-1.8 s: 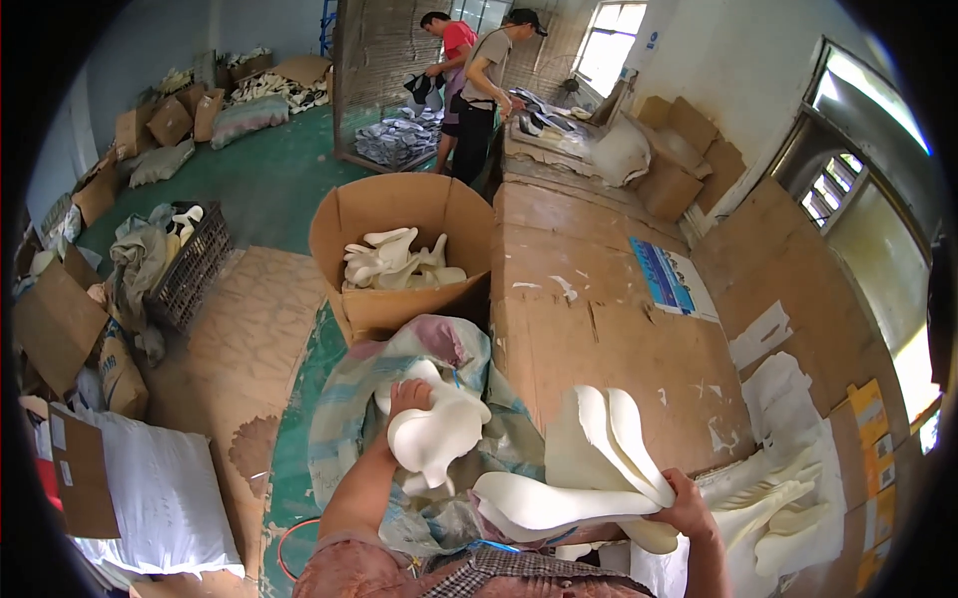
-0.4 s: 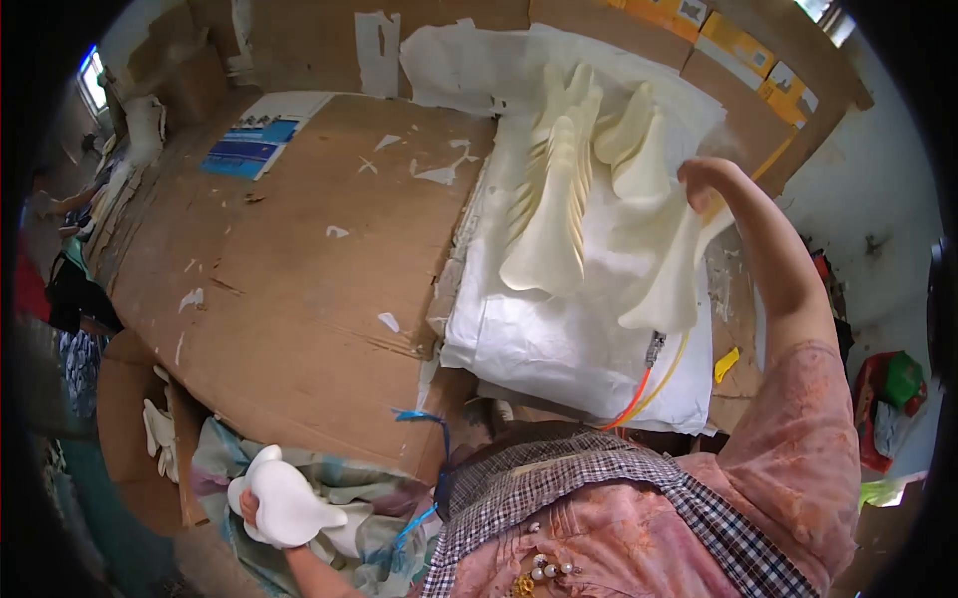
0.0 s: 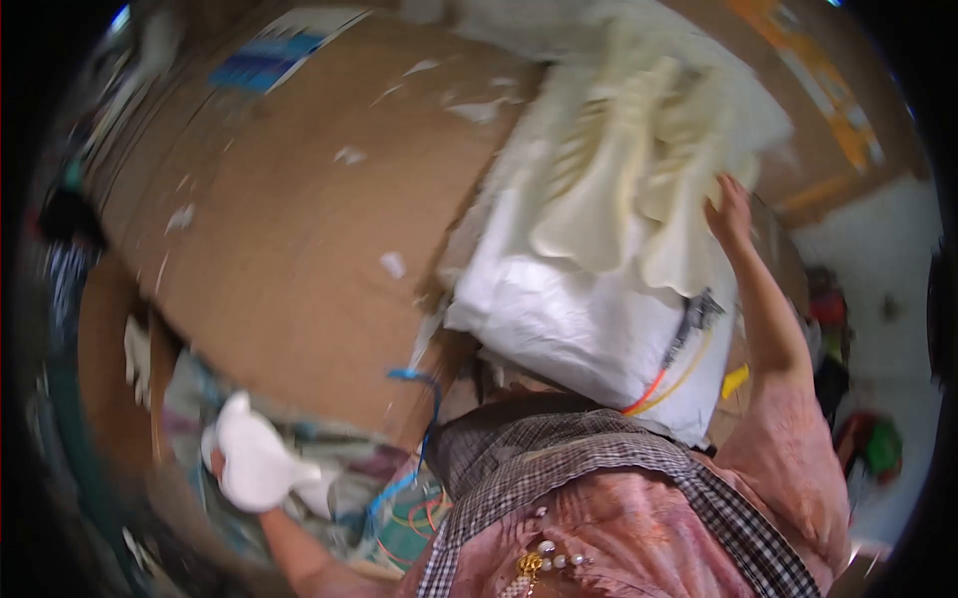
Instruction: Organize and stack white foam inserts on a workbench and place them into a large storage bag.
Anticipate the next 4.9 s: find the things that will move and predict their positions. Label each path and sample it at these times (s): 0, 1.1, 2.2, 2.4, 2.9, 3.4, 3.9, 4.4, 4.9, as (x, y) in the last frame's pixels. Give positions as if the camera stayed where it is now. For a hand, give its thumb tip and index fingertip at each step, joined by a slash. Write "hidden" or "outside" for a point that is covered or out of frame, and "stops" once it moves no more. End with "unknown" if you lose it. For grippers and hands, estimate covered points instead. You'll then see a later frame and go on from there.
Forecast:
bunch of white foam inserts: (257, 460) (243, 512) (669, 235) (673, 227) (625, 269) (607, 202) hidden hidden hidden
white saddle-shaped foam insert: hidden hidden (733, 233) (733, 233) (733, 233) (733, 233) (718, 243) (712, 297) (694, 262)
white saddle-shaped foam insert: hidden hidden hidden hidden (711, 228) (640, 281) (655, 306) stops
left hand: (299, 448)/(259, 417) (221, 497)/(202, 495) (667, 213)/(643, 187) (668, 212)/(641, 184) (644, 196)/(639, 186) (614, 142)/(608, 135) (713, 242)/(697, 228) (716, 148)/(695, 137) (730, 134)/(711, 124)
right hand: (708, 198)/(715, 172) (280, 537)/(260, 502) (668, 259)/(670, 261) (678, 263)/(678, 266) (716, 280)/(707, 263) (732, 263)/(732, 243) (727, 265)/(732, 269) (710, 351)/(722, 339) (707, 313)/(717, 299)

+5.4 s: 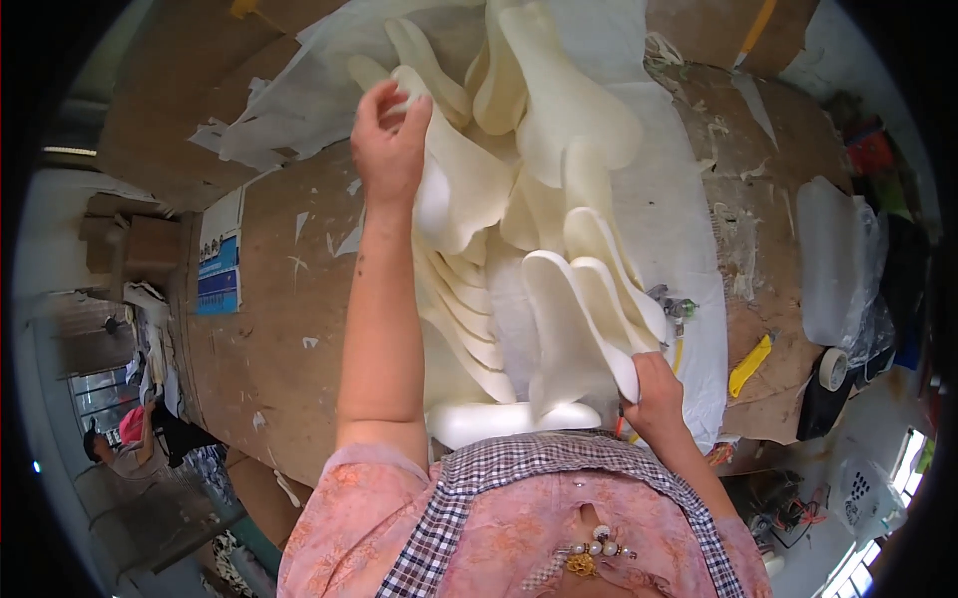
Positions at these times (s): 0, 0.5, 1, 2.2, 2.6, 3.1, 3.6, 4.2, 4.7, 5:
metal spray gun with hoses: (672, 309) (672, 309) (672, 309) (672, 309) (672, 309) (668, 311) (771, 368) outside outside outside
white saddle-shaped foam insert: (569, 336) (525, 335) (525, 335) hidden hidden hidden hidden hidden hidden hidden
white saddle-shaped foam insert: (452, 172) (380, 156) (326, 405) hidden hidden hidden hidden hidden hidden hidden
white saddle-shaped foam insert: (494, 423) (494, 423) (494, 423) (552, 536) (357, 373) hidden hidden hidden hidden hidden
white saddle-shaped foam insert: hidden hidden hidden hidden hidden (464, 445) (439, 412) (546, 379) (549, 384) (543, 398)
left hand: (441, 102)/(404, 82) (343, 171)/(335, 156) (301, 429)/(301, 406) (547, 299)/(541, 285) (345, 384)/(366, 360) (458, 481)/(455, 428) (428, 465)/(418, 406) (511, 400)/(502, 340) (516, 401)/(516, 350) (509, 410)/(510, 359)
right hand: (628, 384)/(634, 362) (632, 375)/(639, 353) (659, 363)/(672, 338) (643, 483)/(645, 455) (700, 297)/(703, 288) (626, 349)/(648, 315) (752, 387)/(781, 350) outside outside outside

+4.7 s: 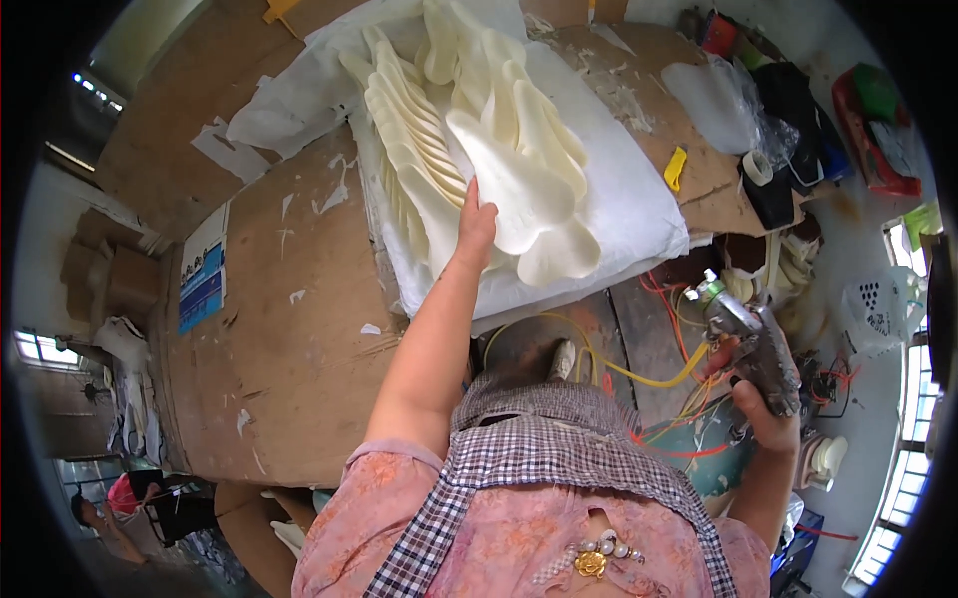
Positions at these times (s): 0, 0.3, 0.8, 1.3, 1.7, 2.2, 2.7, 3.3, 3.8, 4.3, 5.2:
metal spray gun with hoses: (751, 338) (751, 353) (760, 371) (772, 335) (735, 303) (764, 246) (745, 226) (586, 246) (561, 271) (627, 306) (689, 241)
white saddle-shaped foam insert: (516, 187) (516, 198) (479, 226) (566, 232) (406, 172) (550, 178) (510, 154) (346, 227) (212, 549) hidden hidden
white saddle-shaped foam insert: hidden hidden hidden hidden hidden hidden hidden hidden (415, 253) (423, 240) (421, 197)
left hand: (495, 208)/(484, 178) (492, 216)/(481, 181) (458, 234)/(465, 225) (545, 243)/(523, 215) (411, 196)/(398, 178) (534, 200)/(525, 184) (494, 175)/(498, 156) (370, 287)/(364, 262) (261, 419)/(260, 410) (454, 261)/(436, 255) (437, 241)/(407, 231)
right hand: (730, 384)/(744, 309) (726, 395)/(740, 324) (736, 402)/(753, 343) (763, 375)/(767, 320) (727, 340)/(735, 284) (759, 289)/(755, 240) (739, 261)/(735, 221) (621, 253)/(608, 231) (593, 306)/(569, 249) (645, 341)/(643, 274) (697, 278)/(701, 226)

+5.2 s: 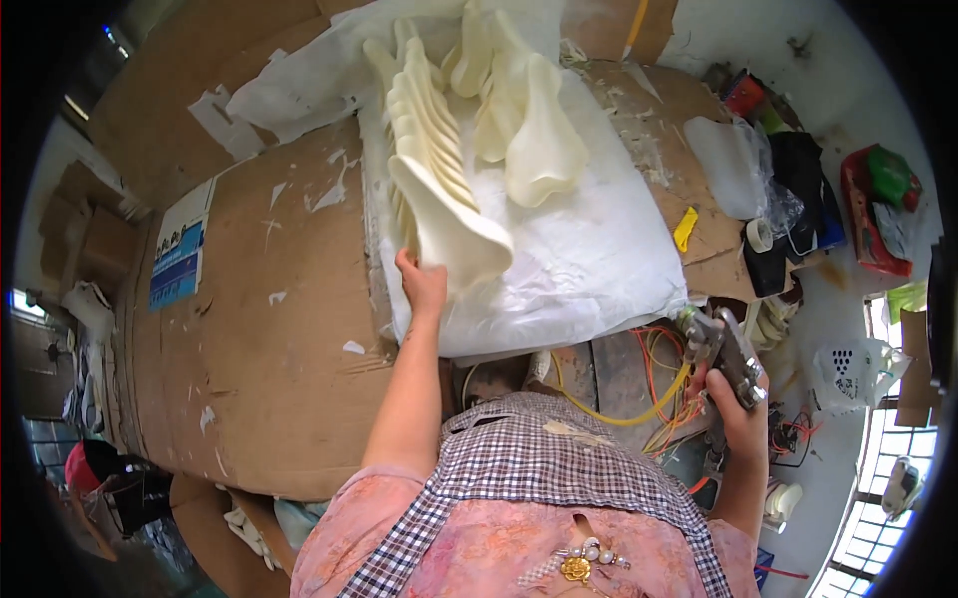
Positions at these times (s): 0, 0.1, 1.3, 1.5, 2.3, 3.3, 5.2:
metal spray gun with hoses: (726, 353) (759, 325) (763, 124) (751, 123) (734, 200) (676, 226) (710, 233)
white saddle-shaped foam insert: (449, 232) (457, 223) (589, 88) (583, 80) (571, 3) (569, 119) hidden
left hand: (440, 264)/(411, 248) (442, 265)/(412, 246) (519, 155)/(511, 148) (513, 156)/(504, 148) (517, 42)/(505, 38) (568, 177)/(550, 166) (447, 157)/(438, 147)
right hand: (717, 375)/(728, 323) (741, 353)/(753, 303) (759, 138)/(743, 117) (747, 136)/(734, 114) (738, 220)/(722, 189) (674, 241)/(669, 232) (701, 257)/(699, 226)

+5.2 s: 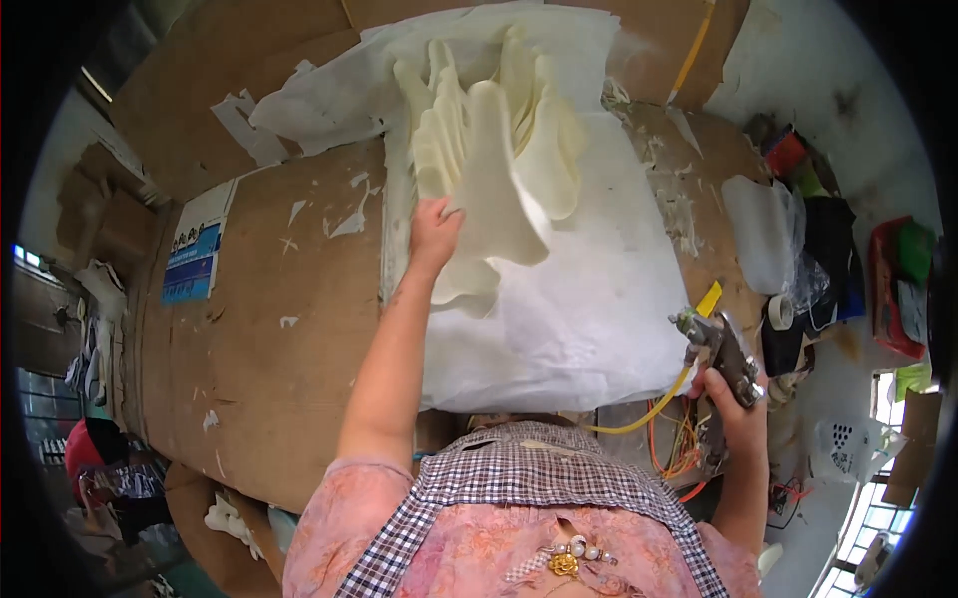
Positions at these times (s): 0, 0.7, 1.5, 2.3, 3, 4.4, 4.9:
metal spray gun with hoses: (723, 351) (771, 230) (769, 199) (755, 192) (739, 167) (596, 263) (525, 275)
nested white foam inserts: (491, 187) (526, 174) (548, 193) (496, 122) (409, 131) (362, 183) (134, 537)
left hand: (462, 214)/(454, 200) (498, 203)/(487, 189) (528, 207)/(516, 183) (471, 131)/(485, 129) (458, 147)/(455, 135) (394, 269)/(351, 239) (145, 502)/(147, 533)
right hand: (707, 378)/(713, 340) (754, 283)/(754, 243) (768, 277)/(755, 235) (742, 246)/(740, 216) (728, 217)/(727, 192) (597, 279)/(592, 268) (533, 292)/(519, 271)

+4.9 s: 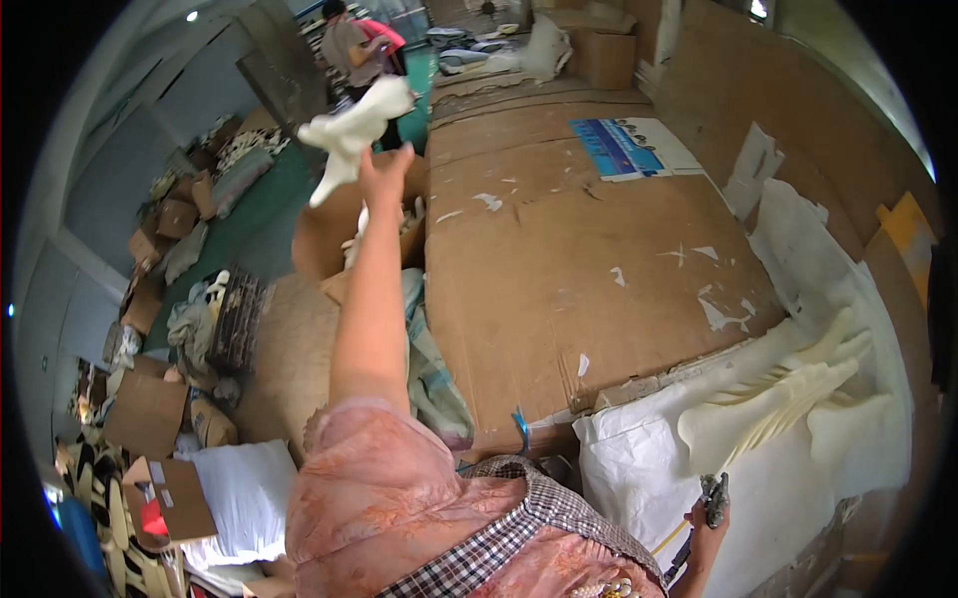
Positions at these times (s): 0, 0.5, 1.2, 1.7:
metal spray gun with hoses: (716, 498) (737, 597) (710, 595) outside
nested white foam inserts: (356, 132) (365, 233) hidden hidden
left hand: (411, 150)/(367, 148) (557, 346)/(547, 330) (558, 422)/(560, 414) (688, 448)/(688, 434)
right hand: (698, 507)/(712, 489) (722, 593)/(747, 593) outside outside

